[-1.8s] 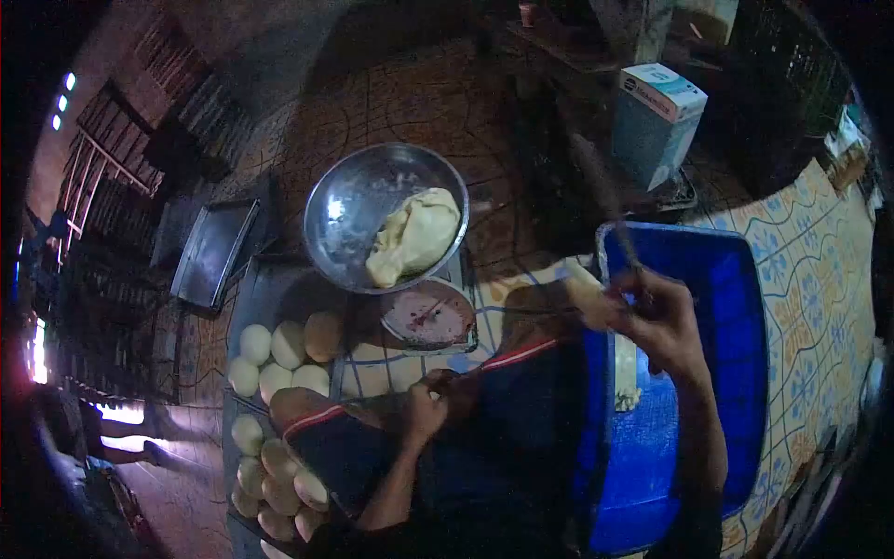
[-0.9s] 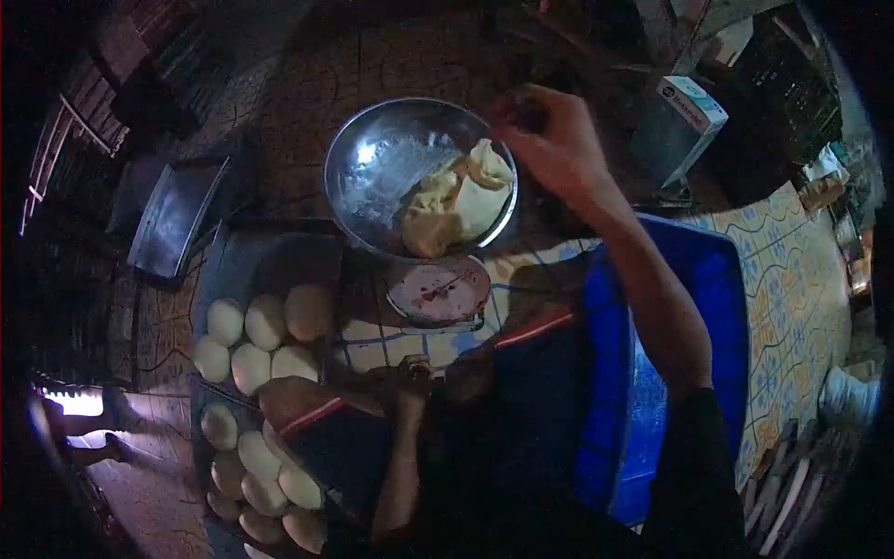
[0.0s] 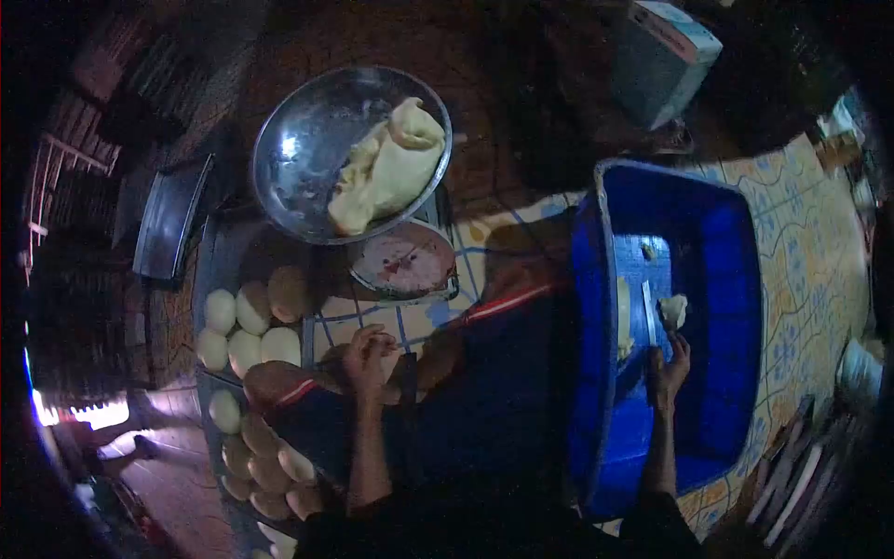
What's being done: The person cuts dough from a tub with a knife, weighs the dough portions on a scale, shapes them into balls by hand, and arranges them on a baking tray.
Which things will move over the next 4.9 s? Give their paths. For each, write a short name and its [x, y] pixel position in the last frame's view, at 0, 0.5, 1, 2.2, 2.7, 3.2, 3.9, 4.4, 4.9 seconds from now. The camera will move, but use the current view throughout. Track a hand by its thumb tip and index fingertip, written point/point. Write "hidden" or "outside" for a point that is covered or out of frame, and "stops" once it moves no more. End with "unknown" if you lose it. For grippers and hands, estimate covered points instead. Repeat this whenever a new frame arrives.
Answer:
knife with dark handle: [651, 328] [649, 351] stops
large dough portion: [387, 170] [382, 165] [321, 101] [417, 348] [414, 372] [421, 412] [395, 348] [279, 218] [284, 237]
left hand: [378, 332]/[381, 326] [300, 202]/[291, 188] [291, 199]/[265, 189] [345, 352]/[366, 334] [336, 357]/[357, 344] [349, 410]/[353, 345] [333, 365]/[323, 361] [230, 375]/[213, 358] [348, 364]/[327, 342]
right hand: [666, 343]/[673, 331] [373, 206]/[349, 177] [266, 15]/[255, 43] [366, 344]/[391, 337] [375, 363]/[388, 366] [369, 392]/[368, 364] [396, 329]/[397, 306] [213, 248]/[226, 215] [367, 392]/[366, 372]

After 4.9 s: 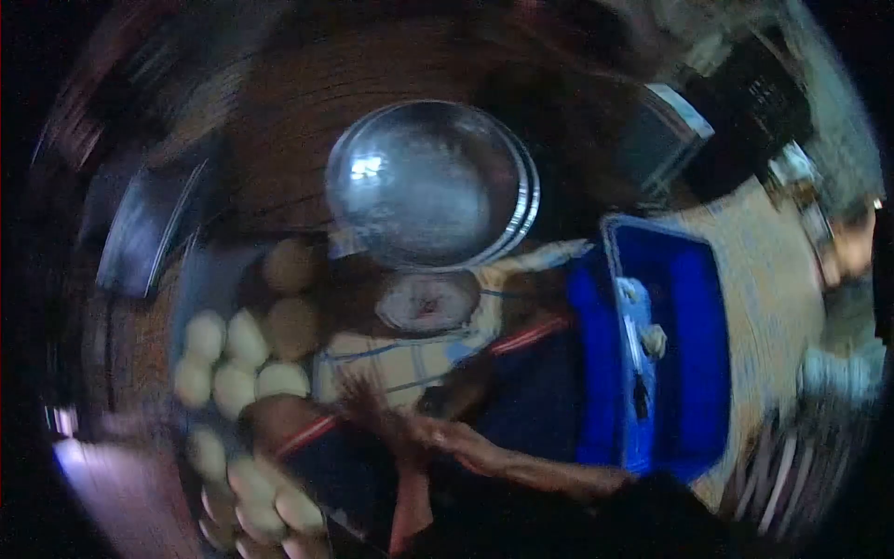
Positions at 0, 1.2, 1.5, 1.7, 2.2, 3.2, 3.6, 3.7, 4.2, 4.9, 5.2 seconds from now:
knife with dark handle: [638, 377] [638, 377] [638, 377] [638, 377] [638, 377] [643, 374] [667, 219] [596, 169] [658, 280] [686, 355] [653, 364]
large dough portion: hidden [717, 287] [551, 159] [429, 155] [422, 170] [422, 170] [431, 180] [430, 180] [423, 178] stops
left hand: [416, 396]/[385, 375] [431, 382]/[427, 377] [416, 386]/[415, 381] [424, 402]/[419, 392] [417, 388]/[417, 382] [379, 231]/[386, 217] [430, 138]/[434, 125] [426, 132]/[423, 125] [489, 71]/[473, 65] [634, 392]/[635, 386] [663, 441]/[671, 422]
right hand: [437, 422]/[419, 405] [743, 304]/[746, 271] [625, 126]/[613, 81] [448, 159]/[436, 116] [636, 215]/[635, 185] [646, 403]/[648, 390] [647, 295]/[658, 254] [595, 248]/[607, 191] [386, 219]/[382, 172] [672, 379]/[686, 360] [682, 369]/[690, 354]

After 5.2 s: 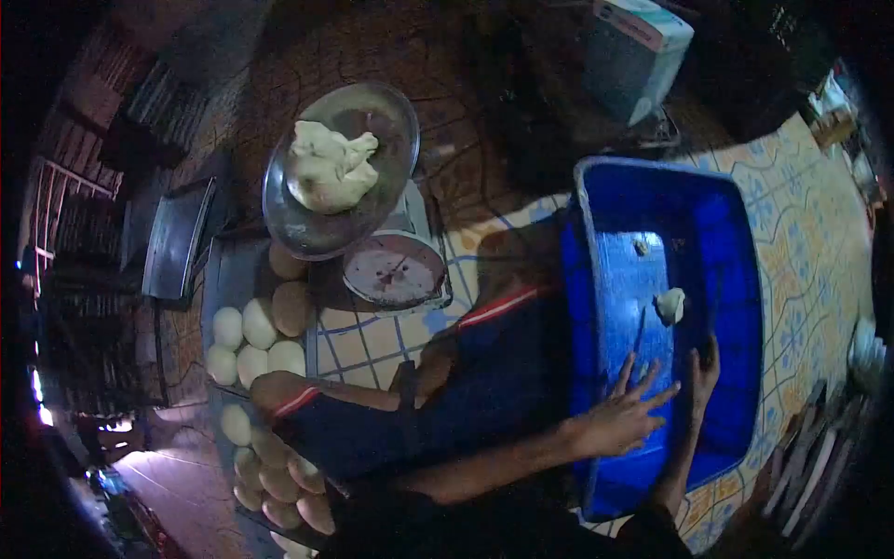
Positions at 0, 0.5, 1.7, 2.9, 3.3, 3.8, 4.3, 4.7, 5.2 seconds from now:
large dough portion: [331, 168] [331, 168] [355, 362] [382, 374] [359, 384] [355, 391] [294, 386] [243, 359] [189, 299]
left hand: [642, 443]/[657, 420] [272, 241]/[263, 232] [297, 367]/[327, 341] [360, 357]/[369, 349] [368, 364]/[372, 351] [322, 370]/[349, 334] [366, 374]/[348, 357] [289, 378]/[258, 354] [292, 378]/[275, 347]
right hand: [696, 344]/[708, 325] [584, 266]/[575, 243] [408, 326]/[407, 321] [403, 337]/[420, 322] [380, 367]/[389, 355] [375, 373]/[381, 362] [335, 375]/[327, 318] [298, 313]/[297, 313] [319, 347]/[323, 336]

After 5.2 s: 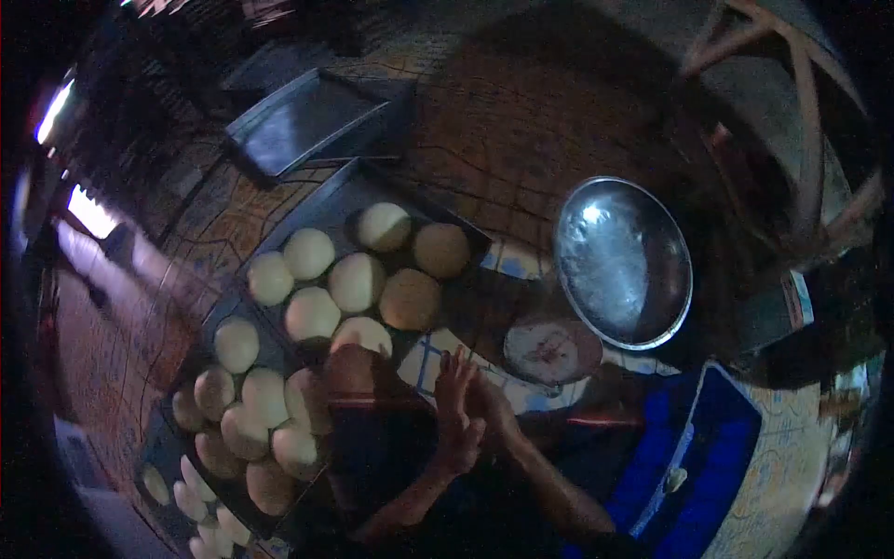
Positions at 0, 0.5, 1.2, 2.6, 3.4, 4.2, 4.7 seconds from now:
small dough lump: [675, 479] [682, 475] [675, 431] [636, 529] [616, 497] [610, 458] [535, 444]
left hand: [487, 411]/[466, 363] [481, 391]/[479, 377] [490, 405]/[491, 400] [514, 422]/[513, 415] [652, 472]/[652, 491] [645, 420]/[652, 444] [553, 418]/[561, 421]
right hand: [479, 379]/[463, 362] [693, 469]/[701, 463] [679, 432]/[685, 429] [652, 535]/[659, 521] [642, 526]/[641, 519] [701, 453]/[707, 452] [703, 400]/[687, 390]

